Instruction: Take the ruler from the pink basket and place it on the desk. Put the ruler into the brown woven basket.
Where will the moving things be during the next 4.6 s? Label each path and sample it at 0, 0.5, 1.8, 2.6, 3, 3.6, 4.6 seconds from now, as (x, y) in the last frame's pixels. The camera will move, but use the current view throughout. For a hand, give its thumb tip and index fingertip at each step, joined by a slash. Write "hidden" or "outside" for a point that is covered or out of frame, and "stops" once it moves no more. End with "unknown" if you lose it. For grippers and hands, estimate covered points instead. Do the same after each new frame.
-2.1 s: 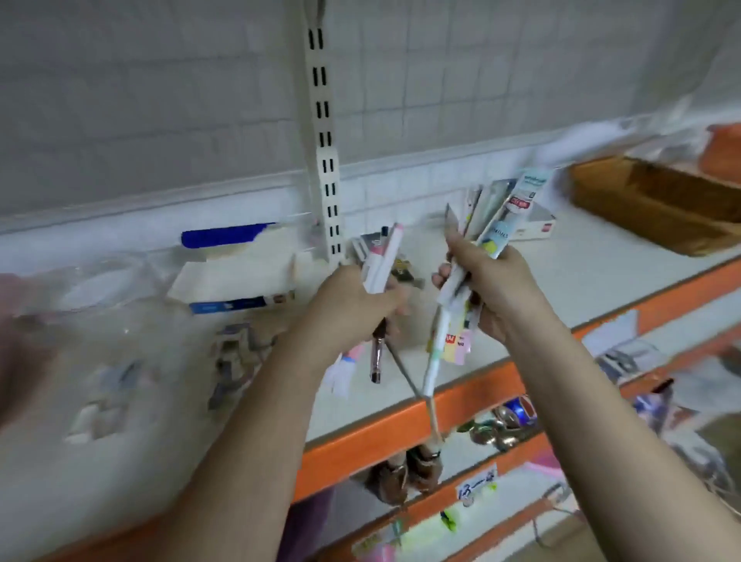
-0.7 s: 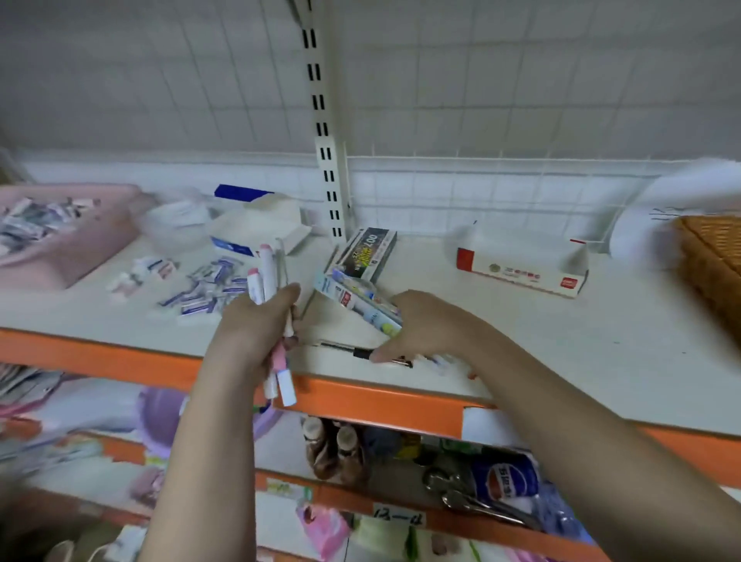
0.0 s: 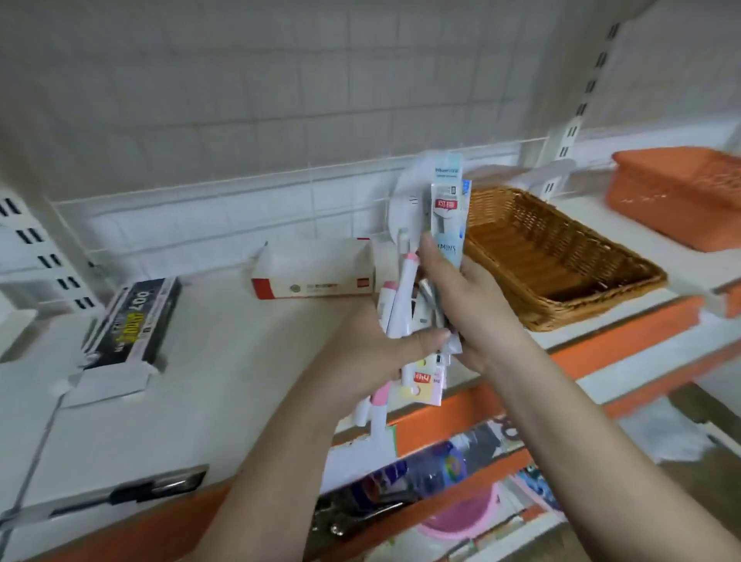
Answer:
bundle of colorful pen refill packets: (440, 278) (702, 209) (508, 208) (452, 309) stops
bunch of white markers with pastel bands: (390, 336) outside (551, 243) (457, 277) (576, 209) (723, 152) (685, 242)
small white eraser: hidden (701, 221) (508, 232) (477, 274) hidden hidden (517, 235)
left hand: (448, 323)/(432, 328) (707, 223)/(683, 240) (510, 205)/(505, 218) (420, 243)/(433, 239) (507, 193)/(529, 194) (631, 162)/(645, 160) (435, 323)/(389, 325)
right hand: (416, 235)/(397, 254) (663, 192)/(637, 201) (482, 207)/(461, 198) (447, 247)/(440, 250) (492, 260)/(515, 268) (682, 206)/(677, 222) (511, 237)/(493, 241)

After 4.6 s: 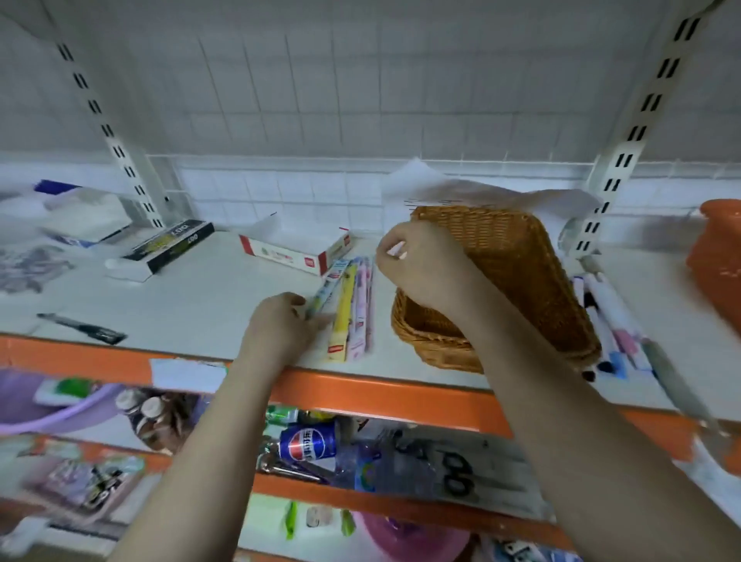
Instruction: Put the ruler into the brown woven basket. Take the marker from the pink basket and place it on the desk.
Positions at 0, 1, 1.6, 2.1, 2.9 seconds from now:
small white eraser: (397, 249) outside hidden hidden hidden
left hand: (328, 313)/(300, 302) outside outside outside outside
right hand: (377, 246)/(373, 248) outside outside outside outside

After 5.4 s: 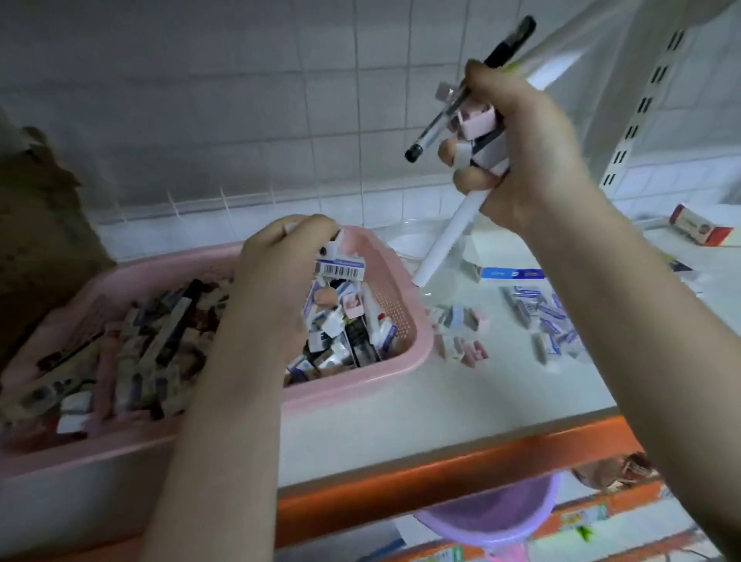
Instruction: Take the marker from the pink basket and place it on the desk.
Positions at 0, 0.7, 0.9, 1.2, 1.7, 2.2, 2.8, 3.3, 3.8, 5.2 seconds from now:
black gel pen: (469, 90) outside (726, 279) (689, 286) (640, 294) (596, 288) (558, 347) hidden hidden hidden
pair of white markers with yellow and brown tips: (544, 58) outside (719, 230) (674, 232) (617, 251) (542, 263) (521, 333) (519, 294) (461, 312) (460, 295)
white marker with black tip: (454, 232) outside outside outside outside outside stops
handful of erasers and sharpeners: (336, 269) (536, 282) (534, 280) (541, 333) stops
handful of pink and white sharpeners: (475, 130) outside outside outside (710, 322) (713, 339) (713, 339) (713, 339) (713, 339) (600, 274)
left hand: (335, 228)/(341, 226) (607, 289)/(621, 295) (605, 277)/(597, 279) (589, 274)/(577, 294) (562, 286)/(558, 294) (550, 239)/(558, 245) (558, 366)/(510, 332) (547, 311)/(521, 317) (466, 336)/(469, 340) (460, 320)/(453, 313)
right hand: (455, 82)/(456, 106) (713, 271)/(712, 282) (662, 277)/(676, 285) (636, 285)/(644, 293) (590, 292)/(607, 307) (580, 302)/(558, 273) (614, 283)/(609, 242) (577, 313)/(557, 294) (539, 282)/(527, 277) (573, 282)/(568, 278)

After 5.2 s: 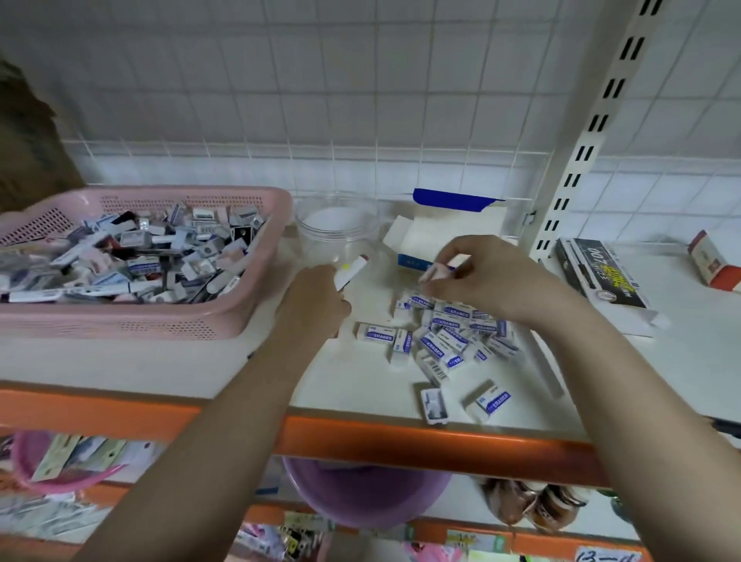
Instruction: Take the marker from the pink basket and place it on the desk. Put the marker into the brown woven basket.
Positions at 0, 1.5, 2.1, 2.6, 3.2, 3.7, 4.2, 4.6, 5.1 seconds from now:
black gel pen: hidden hidden hidden (565, 300) (557, 364) stops
pair of white markers with yellow and brown tips: (347, 273) (492, 323) (344, 318) (635, 306) outside hidden outside outside hidden
white marker with black tip: (544, 362) outside (574, 348) outside outside hidden outside outside hidden
handful of pink and white sharpeners: (438, 273) (306, 305) stops
left hand: (340, 298)/(335, 290) (519, 362)/(492, 320) (351, 343)/(337, 328) (629, 224)/(668, 226) outside outside outside outside outside
right hand: (426, 279)/(433, 275) (658, 308)/(651, 282) (499, 293)/(498, 257) (662, 328)/(654, 359) outside outside outside outside outside

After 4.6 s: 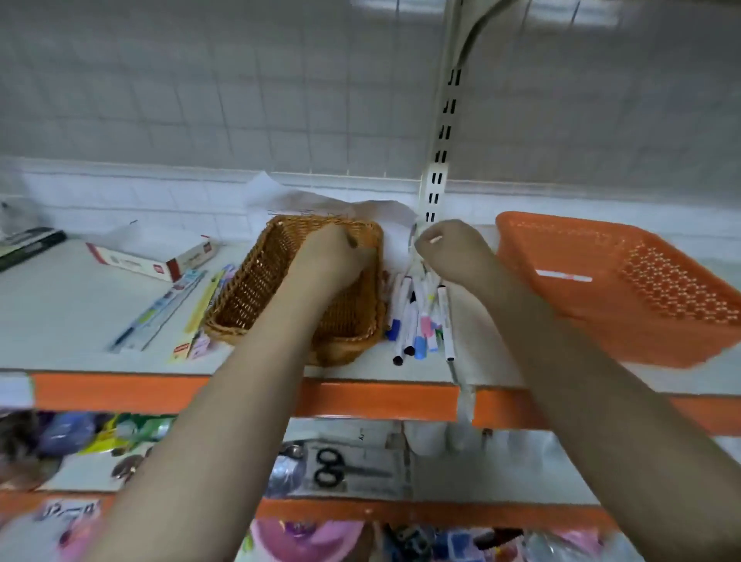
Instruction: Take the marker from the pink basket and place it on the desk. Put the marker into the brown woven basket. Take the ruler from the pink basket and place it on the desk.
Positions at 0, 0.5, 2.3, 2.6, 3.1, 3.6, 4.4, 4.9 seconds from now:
left hand: (365, 244)/(359, 250) outside outside outside outside outside outside outside
right hand: (421, 240)/(423, 256) outside outside outside outside outside outside outside

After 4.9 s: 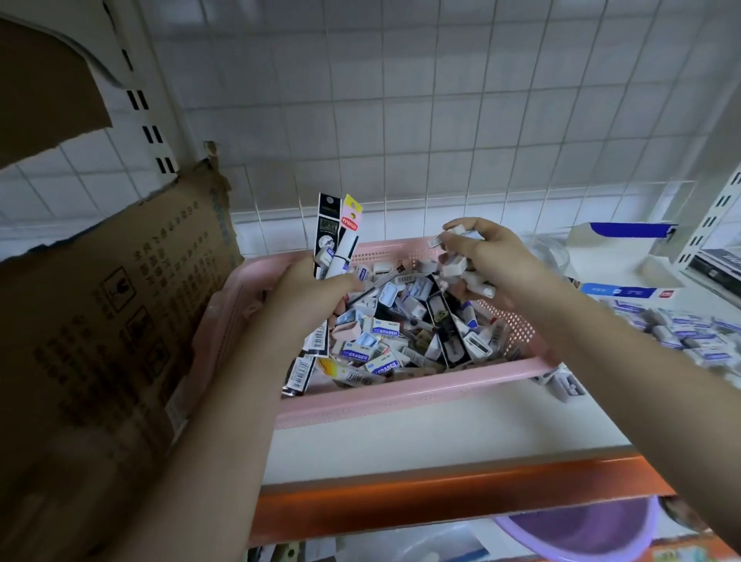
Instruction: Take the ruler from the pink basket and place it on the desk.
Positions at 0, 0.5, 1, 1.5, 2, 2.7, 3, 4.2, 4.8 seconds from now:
bunch of black and yellow refill packets: (324, 290) (548, 276) (649, 327) (642, 337) (583, 295) (559, 314) (558, 313) (583, 338) (714, 292)
handful of wrapped erasers: (463, 261) outside outside outside stops
pair of white markers with red and green tips: (340, 257) (578, 238) (659, 284) (648, 295) (597, 316) (575, 344) (567, 345) (653, 343) outside
left hand: (358, 280)/(350, 277) (598, 260)/(594, 263) (674, 301)/(683, 306) (662, 316)/(667, 316) (599, 324)/(594, 303) (573, 353)/(548, 314) (584, 357)/(544, 326) (589, 303)/(592, 299) (723, 261)/(740, 275)
right hand: (440, 236)/(443, 234) (640, 216)/(646, 204) (700, 266)/(675, 260) (690, 265)/(684, 269) (605, 265)/(592, 281) (622, 296)/(596, 299) (623, 348)/(599, 332) (653, 312)/(642, 270) outside

